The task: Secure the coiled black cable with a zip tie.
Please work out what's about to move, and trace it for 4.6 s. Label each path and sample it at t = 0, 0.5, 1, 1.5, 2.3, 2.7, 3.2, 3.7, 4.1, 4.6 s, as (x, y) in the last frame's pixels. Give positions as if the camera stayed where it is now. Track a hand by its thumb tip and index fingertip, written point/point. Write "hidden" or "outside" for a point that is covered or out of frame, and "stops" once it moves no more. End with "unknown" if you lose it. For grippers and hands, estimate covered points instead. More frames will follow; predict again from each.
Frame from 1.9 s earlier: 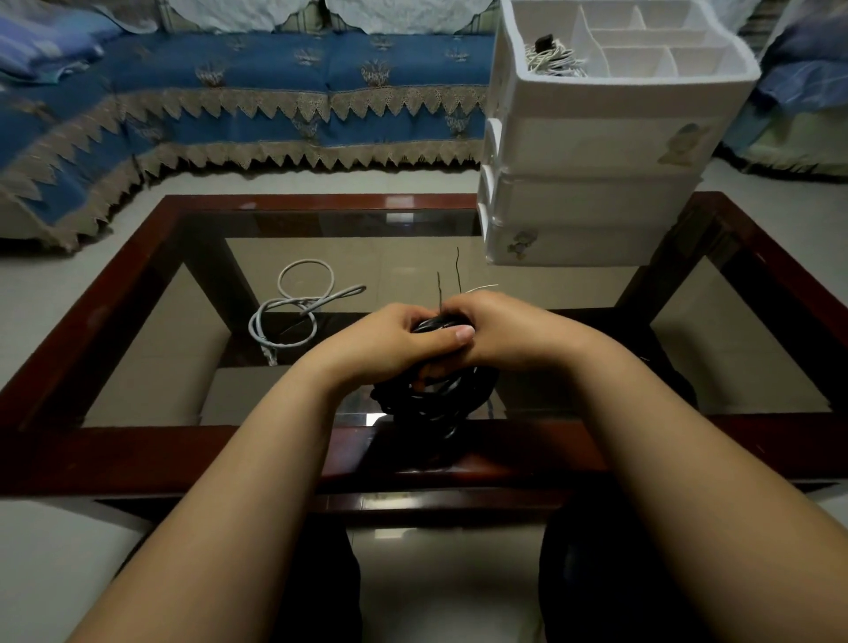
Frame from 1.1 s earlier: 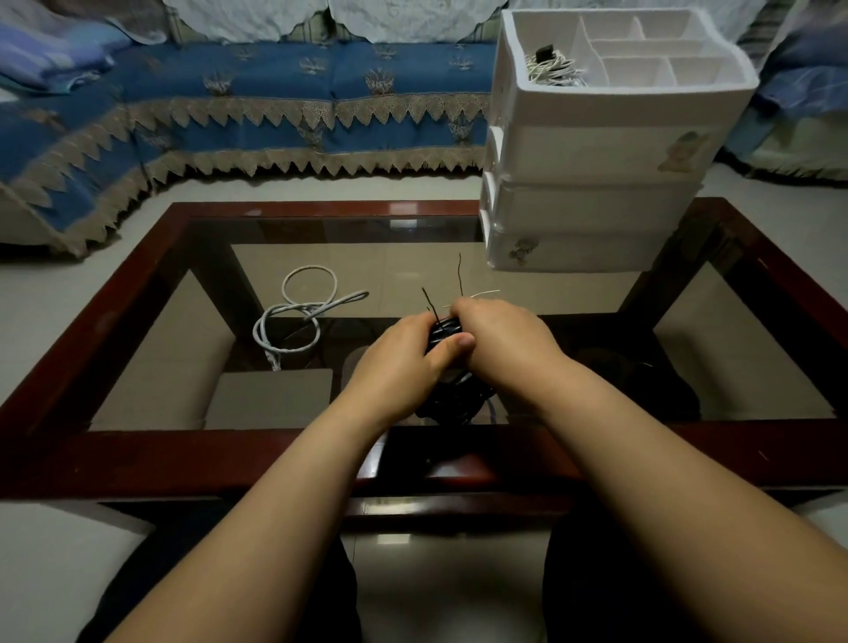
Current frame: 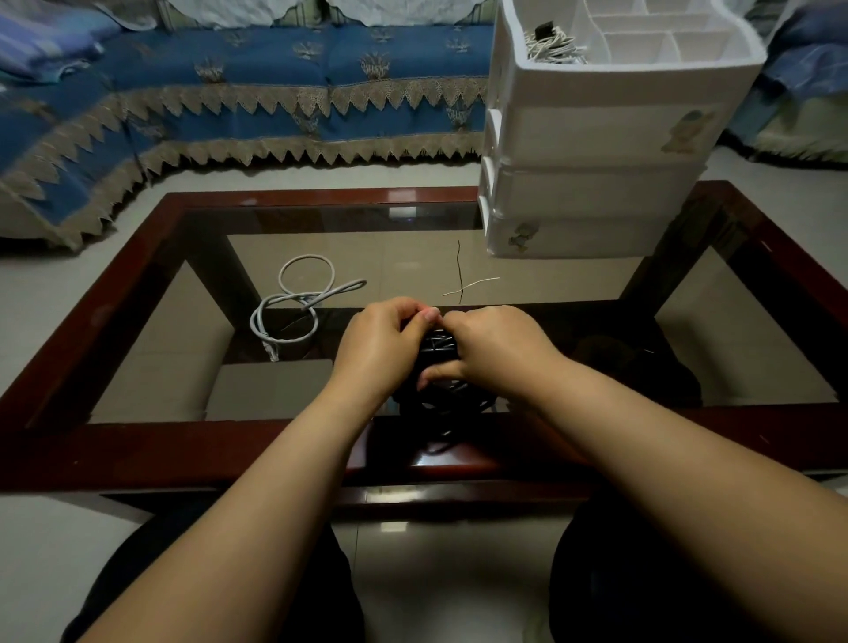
coiled black cable: (444, 384) (446, 376) (449, 384) (451, 386) (460, 380) (460, 387) (471, 400) (467, 388) (476, 374) (469, 373)
black twist tie: hidden (429, 313) hidden hidden (433, 332) (438, 338) hidden hidden hidden hidden
left hand: (430, 307)/(434, 318) (456, 317)/(449, 331) (453, 338)/(461, 376) (446, 350)/(460, 357) (450, 333)/(461, 343) (454, 345)/(452, 351) (454, 357)/(451, 362) (462, 326)/(456, 345) (453, 307)/(449, 336) (491, 371)/(468, 352)
right hand: (413, 377)/(433, 318) (430, 363)/(452, 333) (433, 365)/(461, 340) (433, 368)/(454, 331) (447, 363)/(457, 326) (453, 378)/(463, 330) (456, 401)/(448, 321) (458, 374)/(460, 340) (462, 351)/(465, 333) (472, 362)/(475, 337)

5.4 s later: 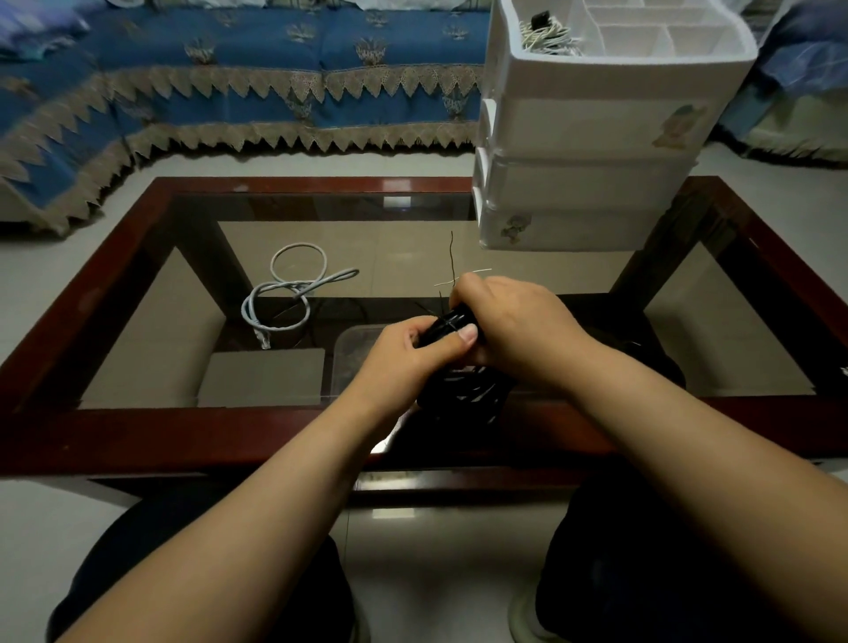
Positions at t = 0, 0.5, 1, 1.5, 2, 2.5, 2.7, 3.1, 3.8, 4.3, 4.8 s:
coiled black cable: (462, 375) (485, 385) (488, 379) (484, 390) (486, 390) (490, 400) (488, 404) (474, 360) (537, 273) (547, 264) (521, 259)
black twist tie: (441, 304) (446, 326) (440, 325) (449, 333) (443, 329) hidden hidden hidden hidden hidden hidden
left hand: (474, 336)/(468, 348) (478, 323)/(482, 371) (467, 326)/(482, 353) (466, 339)/(477, 360) (461, 340)/(472, 344) (461, 348)/(469, 346) (465, 345)/(471, 346) (491, 309)/(476, 294) (467, 288)/(464, 280) (461, 283)/(475, 282) (451, 278)/(461, 283)
right hand: (445, 344)/(455, 299) (446, 363)/(466, 312) (448, 377)/(468, 308) (452, 392)/(470, 320) (451, 396)/(459, 310) (451, 411)/(448, 306) (456, 413)/(451, 300) (491, 309)/(472, 241) (505, 269)/(473, 287) (508, 294)/(489, 305) (462, 305)/(464, 292)

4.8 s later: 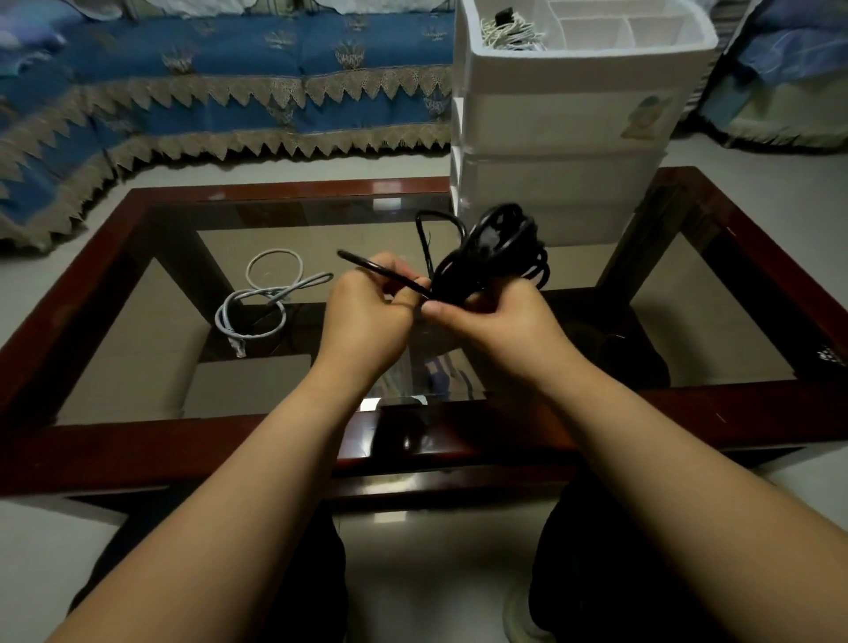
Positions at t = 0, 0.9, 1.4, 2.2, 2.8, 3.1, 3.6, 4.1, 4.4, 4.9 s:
coiled black cable: (484, 256) (485, 363) (484, 394) (462, 377) (447, 334) (453, 298) (413, 310) (428, 378) (425, 379) (399, 364)
left hand: (417, 278)/(424, 282) (456, 322)/(463, 313) (455, 335)/(460, 337) (455, 330)/(454, 323) (447, 335)/(372, 228) (452, 320)/(464, 316) (394, 310)/(393, 302) (429, 373)/(429, 339) (421, 378)/(416, 351) (383, 347)/(379, 344)
right hand: (424, 305)/(428, 291) (449, 296)/(448, 317) (444, 344)/(443, 355) (444, 295)/(424, 318) (451, 313)/(438, 328) (475, 274)/(447, 284) (458, 293)/(456, 258) (429, 365)/(430, 345) (421, 380)/(416, 352) (417, 258)/(441, 263)

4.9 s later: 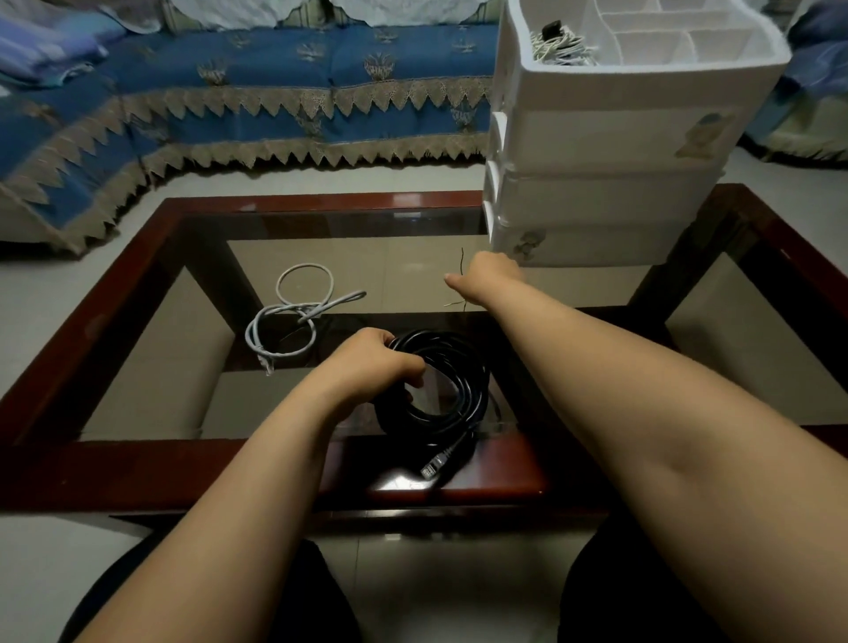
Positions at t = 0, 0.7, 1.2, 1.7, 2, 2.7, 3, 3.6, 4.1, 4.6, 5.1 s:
coiled black cable: (435, 391) (446, 377) (452, 410) (472, 418) (460, 399) (469, 405) (470, 412) (480, 411) (480, 422) (482, 422) (493, 423)
black twist tie: (462, 274) (408, 303) (432, 304) (451, 309) (437, 311) (430, 340) (434, 342) hidden hidden hidden hidden
left hand: (419, 373)/(414, 369) (442, 339)/(440, 354) (464, 340)/(455, 368) (482, 353)/(451, 359) (460, 338)/(463, 345) (446, 340)/(455, 352) (445, 339)/(457, 344) (464, 346)/(473, 346) (462, 364)/(462, 360) (460, 357)/(461, 366) (462, 363)/(460, 374)
right hand: (451, 277)/(475, 282) (445, 327)/(449, 334) (435, 369)/(456, 315) (445, 377)/(442, 346) (437, 350)/(452, 320) (453, 376)/(464, 338) (439, 410)/(456, 330) (441, 418)/(471, 362) (447, 430)/(482, 371) (446, 430)/(481, 374) (457, 438)/(474, 368)

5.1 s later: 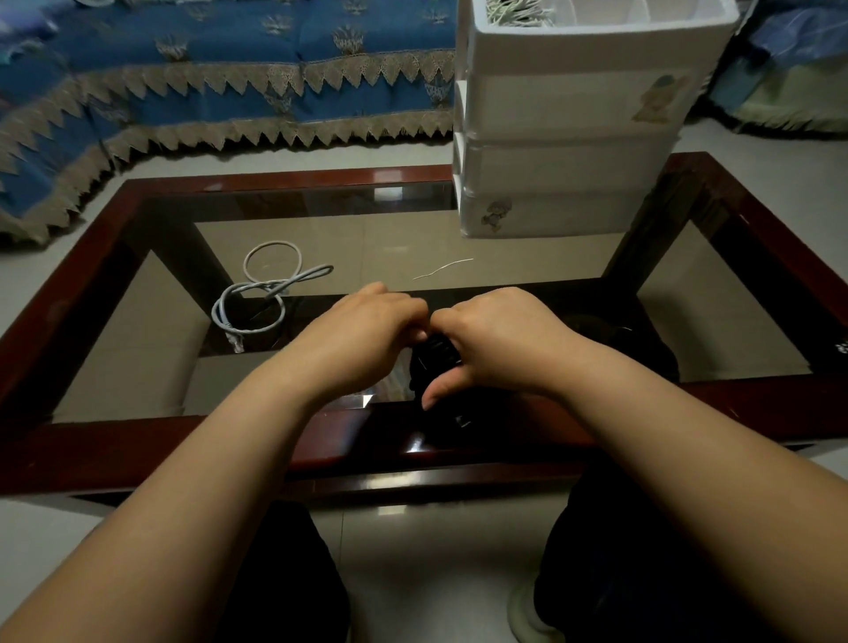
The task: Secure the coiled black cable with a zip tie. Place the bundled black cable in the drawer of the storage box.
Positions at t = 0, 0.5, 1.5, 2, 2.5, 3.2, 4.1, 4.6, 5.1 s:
coiled black cable: (453, 384) (479, 394) (501, 240) (464, 274) (477, 359) (460, 336) (452, 306) (468, 292) (547, 237)
left hand: (423, 328)/(420, 338) (447, 313)/(439, 325) (426, 264)/(421, 271) (416, 267)/(417, 272) (467, 287)/(455, 296) (438, 283)/(466, 273) (426, 272)/(434, 252) (456, 270)/(433, 255) (473, 232)/(485, 229)
right hand: (418, 399)/(436, 333) (448, 335)/(444, 354) (462, 270)/(461, 311) (484, 287)/(455, 279) (459, 288)/(467, 321) (460, 266)/(443, 302) (471, 248)/(431, 284) (489, 233)/(450, 275) (523, 231)/(526, 230)

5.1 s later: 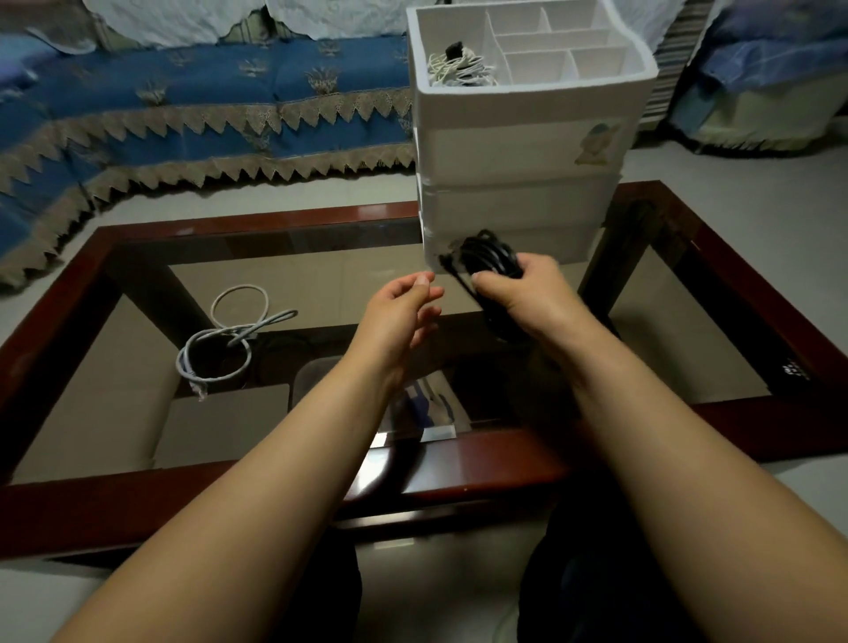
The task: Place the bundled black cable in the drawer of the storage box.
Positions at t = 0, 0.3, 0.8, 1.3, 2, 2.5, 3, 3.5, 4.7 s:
coiled black cable: (493, 281) (579, 182) (573, 169) (581, 161) (580, 144) (552, 205) (520, 227) (529, 224) hidden
translucent white plastic drawer: (521, 206) (521, 206) (521, 206) (523, 199) (542, 222) (554, 245) (563, 238) (559, 237) (526, 201)
left hand: (425, 277)/(437, 273) (445, 209)/(447, 222) (446, 184)/(471, 227) (461, 174)/(485, 216) (472, 228)/(511, 245) (491, 256)/(522, 270) (451, 251)/(444, 257) (471, 119)/(463, 92) (464, 181)/(425, 125)
right hand: (470, 276)/(473, 275) (525, 212)/(564, 185) (530, 207)/(558, 174) (541, 192)/(574, 150) (552, 158)/(567, 146) (522, 190)/(547, 200) (502, 256)/(504, 221) (529, 244)/(552, 238) (521, 232)/(512, 240)

